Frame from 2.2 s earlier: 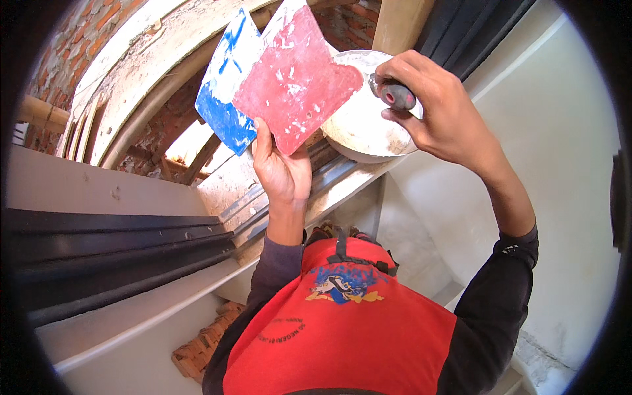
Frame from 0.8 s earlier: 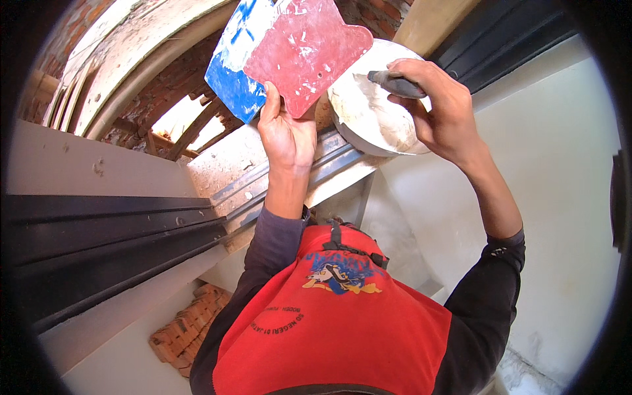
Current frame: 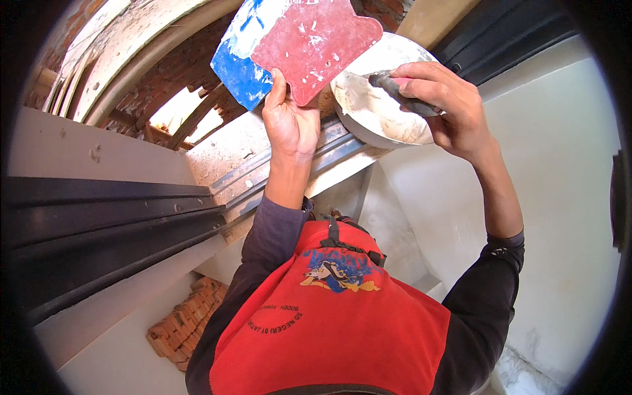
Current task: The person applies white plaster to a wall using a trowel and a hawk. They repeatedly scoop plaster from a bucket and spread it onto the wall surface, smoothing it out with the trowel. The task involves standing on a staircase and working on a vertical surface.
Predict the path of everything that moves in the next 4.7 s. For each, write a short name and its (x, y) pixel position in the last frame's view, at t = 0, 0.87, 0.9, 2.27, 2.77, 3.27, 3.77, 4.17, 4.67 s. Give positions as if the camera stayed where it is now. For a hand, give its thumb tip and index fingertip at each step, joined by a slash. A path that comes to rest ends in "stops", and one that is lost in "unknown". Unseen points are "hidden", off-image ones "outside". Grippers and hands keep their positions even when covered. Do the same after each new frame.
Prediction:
red plastic scraper: (314, 41) (323, 43) (322, 44) (326, 41) (326, 44) (330, 46) (333, 42) (322, 42) (329, 47)
blue plastic scraper: (245, 53) (249, 48) (249, 49) (258, 42) (254, 48) (259, 49) (261, 47) (261, 48) (266, 50)
putty knife with black and red handle: (383, 82) (389, 73) (387, 73) (443, 109) (439, 107) (423, 97) (407, 82) (434, 69) (429, 79)
left hand: (270, 72)/(281, 51) (276, 71)/(284, 50) (277, 71)/(285, 50) (283, 63)/(295, 47) (288, 65)/(290, 48) (291, 65)/(297, 50) (292, 64)/(300, 50) (283, 68)/(291, 52) (289, 68)/(297, 53)
right hand: (421, 104)/(404, 85) (424, 90)/(415, 67) (422, 90)/(412, 67) (470, 104)/(484, 111) (472, 104)/(478, 111) (455, 91)/(464, 97) (436, 76)/(446, 76) (467, 69)/(479, 72) (457, 72)/(470, 77)

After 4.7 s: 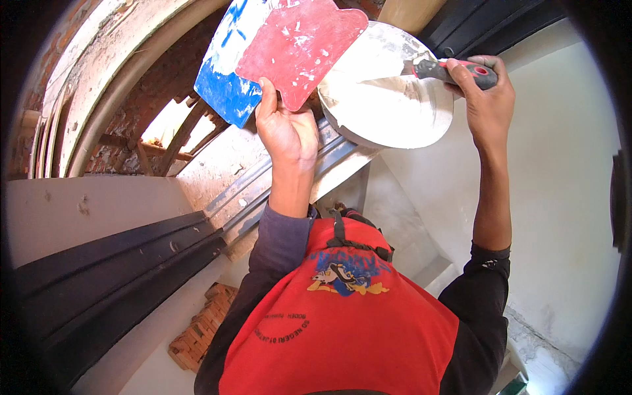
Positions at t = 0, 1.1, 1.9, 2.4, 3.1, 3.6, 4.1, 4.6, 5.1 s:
red plastic scraper: (300, 47) (303, 50) (278, 61) (324, 166) (336, 279) (348, 278) (354, 260) (349, 261) (332, 269)
blue plastic scraper: (231, 64) (228, 66) (207, 79) (251, 79) (351, 165) (361, 161) (354, 145) (358, 149) (334, 146)
putty knife with black and red handle: (418, 69) (380, 75) (479, 96) (591, 150) hidden (550, 335) (586, 248) (517, 106) (558, 110)
left hand: (260, 80)/(267, 59) (261, 79)/(268, 59) (237, 98)/(240, 78) (245, 163)/(247, 129) (259, 245)/(281, 193) (273, 246)/(289, 188) (281, 232)/(296, 181) (288, 233)/(302, 186) (265, 242)/(275, 185)
right hand: (450, 60)/(465, 63) (425, 79)/(439, 70) (512, 102)/(507, 95) (595, 173)/(590, 145) (526, 189)/(554, 189) (530, 172)/(552, 172) (558, 150)/(566, 149) (539, 60)/(514, 53) (566, 73)/(544, 61)

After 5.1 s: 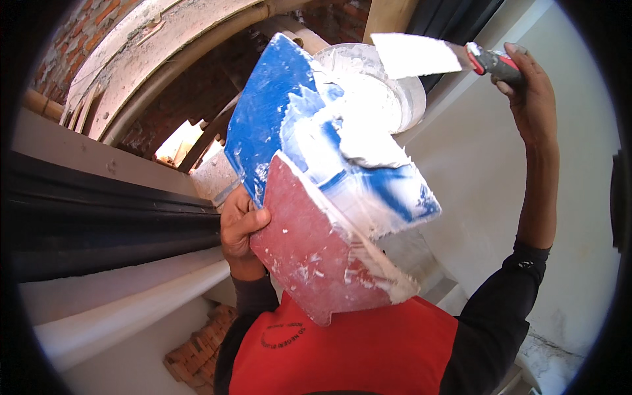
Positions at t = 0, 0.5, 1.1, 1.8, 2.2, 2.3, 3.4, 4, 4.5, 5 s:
red plastic scraper: (318, 245) (306, 209) (335, 179) (424, 176) (464, 325) (464, 379) (462, 334) (417, 361) outside hidden
blue plastic scraper: (318, 138) (271, 114) (285, 90) (356, 82) (419, 159) (427, 236) (458, 285) (459, 288) (447, 288) (447, 295)
putty knife with black and red handle: (464, 58) (403, 85) outside outside outside outside hidden hidden hidden hidden
left hand: (260, 213)/(272, 172) (239, 196)/(240, 163) (274, 172)/(272, 139) (365, 180)/(366, 158) (378, 198)/(387, 182) (388, 247)/(396, 235) (429, 285)/(437, 287) (433, 287)/(439, 290) (428, 271)/(435, 270) (422, 273)/(431, 272)
right hand: (510, 48)/(495, 48) (433, 66)/(437, 73) (486, 86)/(481, 87) (431, 232)/(433, 211) (447, 361)/(458, 351) outside/(452, 393) (432, 373)/(454, 361) (417, 376)/(435, 369) outside unknown

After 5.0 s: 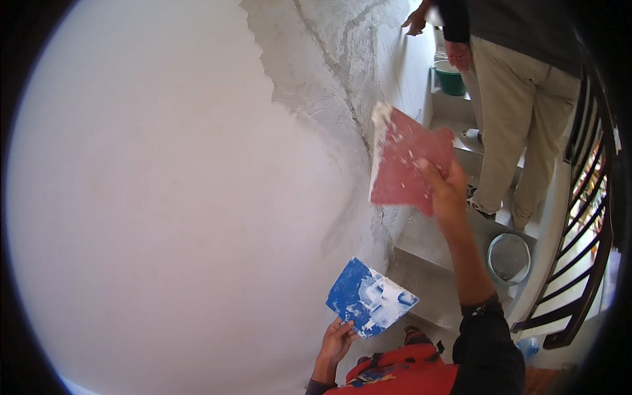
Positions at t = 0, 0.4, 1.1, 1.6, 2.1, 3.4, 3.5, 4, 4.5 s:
red plastic scraper: (407, 160) (306, 67) (293, 86) (283, 88) (321, 60) (393, 181) (413, 202) (435, 291) (425, 304)
left hand: (350, 323)/(352, 314) (354, 322)/(355, 313) (357, 327)/(356, 318) (356, 329)/(355, 321) (357, 328)/(356, 319) (350, 319)/(356, 311) (346, 309)/(355, 303) (341, 296)/(354, 292) (350, 305)/(361, 299)
right hand: (424, 166)/(422, 149) (316, 99)/(310, 78) (308, 114)/(297, 97) (288, 119)/(281, 102) (340, 85)/(332, 73) (409, 167)/(408, 157) (427, 201)/(430, 189) (444, 303)/(449, 295) (437, 310)/(440, 305)

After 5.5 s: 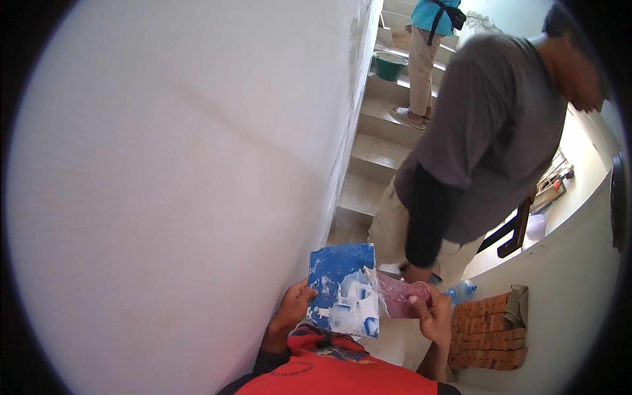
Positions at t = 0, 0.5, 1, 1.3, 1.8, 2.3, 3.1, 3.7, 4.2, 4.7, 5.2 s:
red plastic scraper: (399, 296) (409, 286) (394, 286) (389, 299) (387, 308) (377, 319) (384, 331) (394, 293) (394, 288) (399, 294) (391, 302)
blue plastic scraper: (344, 290) (348, 288) (339, 286) (341, 282) (348, 285) (347, 281) (336, 275) (327, 266) (335, 266) (346, 271) (329, 273)
left hand: (313, 291)/(323, 288) (315, 293)/(325, 286) (306, 292)/(316, 286) (311, 288)/(320, 280) (319, 285)/(331, 280) (322, 290)/(331, 283) (311, 289)/(318, 277) (310, 290)/(316, 278) (326, 292)/(329, 284) (333, 294)/(338, 286) (316, 300)/(322, 284)
right hand: (413, 298)/(414, 290) (423, 294)/(424, 284) (412, 300)/(408, 293) (405, 315)/(402, 308) (399, 328)/(399, 316) (385, 338)/(388, 329) (407, 327)/(403, 315) (422, 288)/(414, 274) (418, 284)/(409, 274) (423, 291)/(415, 280) (416, 296)/(408, 284)

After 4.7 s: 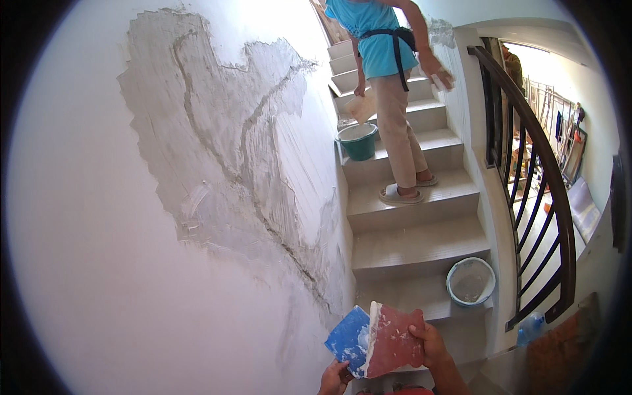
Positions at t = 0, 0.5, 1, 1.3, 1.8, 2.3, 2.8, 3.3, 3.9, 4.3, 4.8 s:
red plastic scraper: (394, 339) (387, 347) (380, 355) (379, 356) (379, 351) (364, 312) (342, 290) (262, 230) (257, 212) (262, 200) (222, 165)
blue plastic scraper: (351, 341) (341, 347) (336, 355) (336, 355) (335, 356) (348, 356) (344, 358) (341, 354) (333, 355) (341, 358) (339, 358)
left hand: (346, 360)/(350, 354) (336, 369)/(339, 358) (329, 376)/(333, 366) (329, 376)/(332, 366) (329, 377)/(333, 368) (324, 369)/(331, 364) (321, 369)/(330, 362) (314, 366)/(322, 359) (304, 363)/(313, 360) (316, 368)/(323, 364) (315, 369)/(323, 365)
right hand: (412, 328)/(405, 324) (404, 333)/(397, 328) (399, 339)/(392, 334) (399, 340)/(390, 335) (395, 338)/(387, 333) (383, 299)/(373, 293) (360, 277)/(354, 272) (273, 212)/(271, 211) (268, 194)/(272, 186) (260, 187)/(266, 184) (232, 189)/(226, 172)

